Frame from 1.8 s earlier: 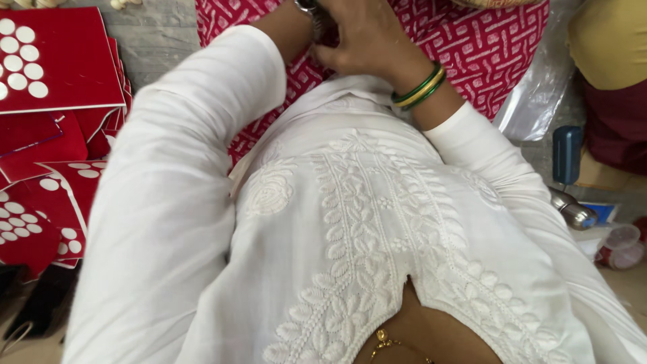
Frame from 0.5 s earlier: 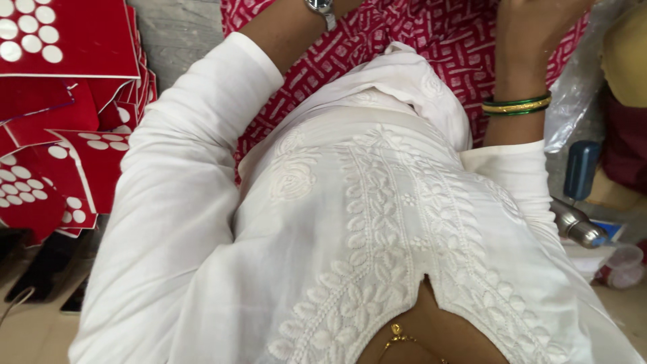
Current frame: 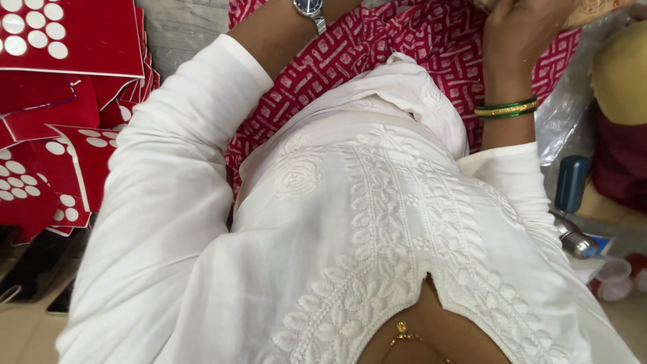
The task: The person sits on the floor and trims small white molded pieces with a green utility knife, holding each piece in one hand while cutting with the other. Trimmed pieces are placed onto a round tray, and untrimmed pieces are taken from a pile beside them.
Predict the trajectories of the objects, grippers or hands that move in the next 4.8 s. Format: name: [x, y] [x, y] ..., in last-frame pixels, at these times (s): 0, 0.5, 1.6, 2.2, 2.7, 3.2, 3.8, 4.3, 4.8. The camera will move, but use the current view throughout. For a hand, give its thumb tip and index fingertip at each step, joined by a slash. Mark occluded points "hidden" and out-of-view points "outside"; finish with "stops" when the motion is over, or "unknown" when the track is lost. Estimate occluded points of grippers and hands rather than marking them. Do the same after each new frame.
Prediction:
green utility knife: hidden [478, 2] hidden [424, 19] [437, 32] [485, 11] outside [484, 17] outside
bunch of white molded pieces: hidden [382, 25] [396, 8] [379, 6] [366, 4] [391, 39] [386, 12] stops
white molded chess piece: hidden hidden hidden hidden [403, 22] [437, 2] outside outside outside
right hand: outside outside/[456, 3] unknown

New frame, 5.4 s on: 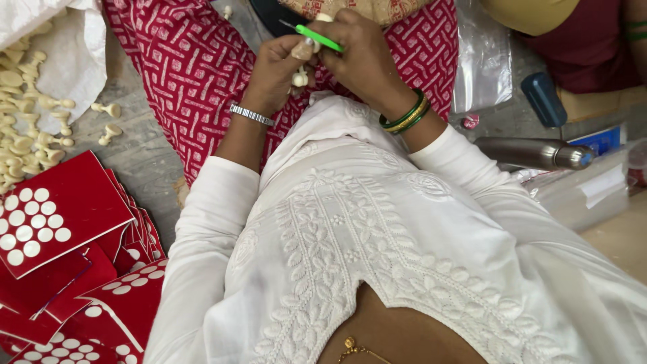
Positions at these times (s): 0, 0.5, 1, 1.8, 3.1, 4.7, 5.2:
green utility knife: [318, 38] [320, 46] [322, 53] [346, 25] [364, 32] [347, 24] [340, 34]
bunch of white molded pieces: [300, 78] [278, 56] [289, 67] [295, 77] [286, 63] stops
white molded chess piece: hidden hidden hidden [312, 29] hidden [298, 20] hidden
left hand: [306, 40]/[317, 46] [254, 22]/[286, 29] [277, 40]/[285, 48] [303, 40]/[308, 34] [296, 32]/[296, 38] [291, 24]/[294, 30] [270, 21]/[296, 27]

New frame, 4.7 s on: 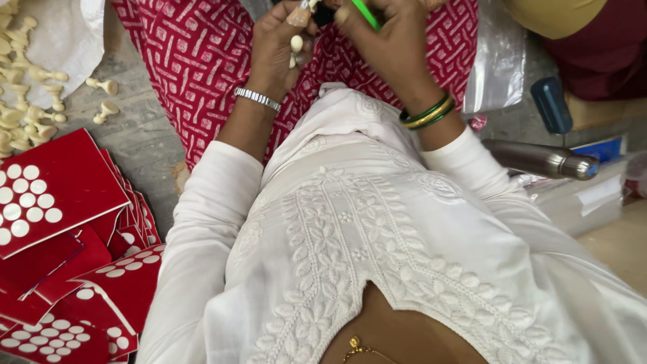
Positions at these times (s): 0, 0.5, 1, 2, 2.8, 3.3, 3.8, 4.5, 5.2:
green utility knife: [365, 13] [356, 23] [348, 31] hidden [378, 9] [373, 22] [367, 37] [359, 14] [350, 21]
white molded chess piece: hidden hidden hidden [333, 32] [352, 2] hidden hidden hidden hidden
white molded chess piece: hidden hidden hidden hidden hidden hidden [330, 45] [307, 16] [327, 13]
left hand: [304, 8]/[307, 14] [282, 3]/[309, 11] [277, 8]/[299, 25] [330, 45]/[332, 30] [341, 27]/[348, 9] unknown

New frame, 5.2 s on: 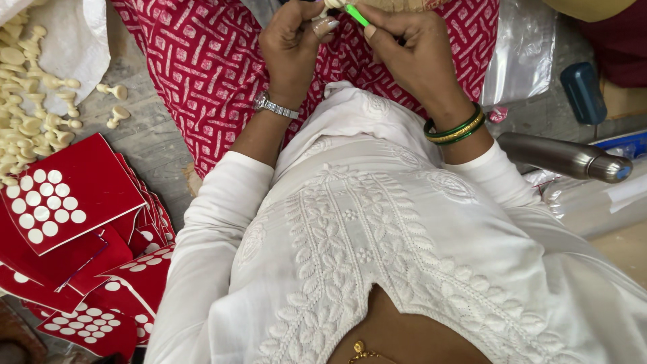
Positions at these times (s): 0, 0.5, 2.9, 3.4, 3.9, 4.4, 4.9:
green utility knife: [356, 14] [358, 14] hidden outside outside outside [350, 3]
white molded chess piece: hidden hidden hidden hidden [318, 2] [335, 8] [304, 2]

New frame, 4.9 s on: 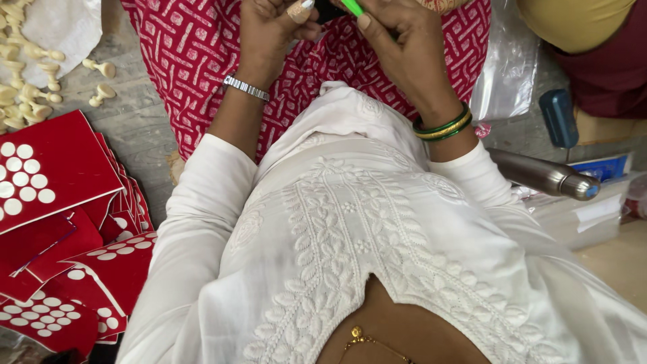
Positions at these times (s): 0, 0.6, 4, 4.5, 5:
green utility knife: [352, 7] [343, 2] outside outside outside
right hand: [362, 17]/[359, 9] [360, 20]/[352, 10] outside outside outside

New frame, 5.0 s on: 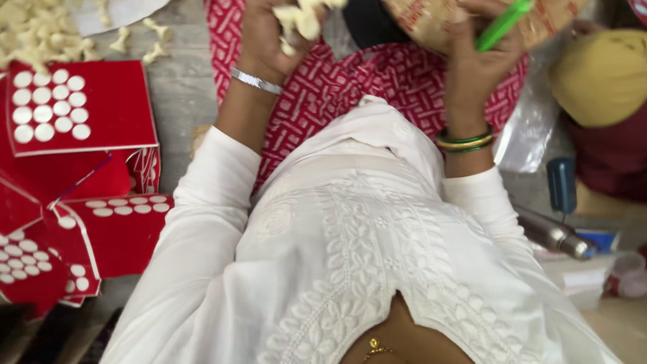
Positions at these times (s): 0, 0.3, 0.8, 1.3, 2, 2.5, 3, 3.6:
green utility knife: [503, 25] [421, 52] [422, 66] [431, 62] [435, 52] hidden hidden [427, 61]
bunch of white molded pieces: [300, 20] [358, 74] [362, 87] [351, 74] [355, 82] [377, 63] [370, 89] [371, 78]
left hand: outside [359, 51]/[369, 46] [369, 68]/[380, 69] [357, 42]/[367, 51] [374, 48]/[377, 61] [397, 21]/[406, 36] [381, 81]/[381, 74] [384, 52]/[383, 60]
right hand: [458, 13]/[468, 9] [391, 36]/[387, 43] [387, 69]/[393, 71] [395, 50]/[396, 45] [414, 39]/[407, 32] unknown

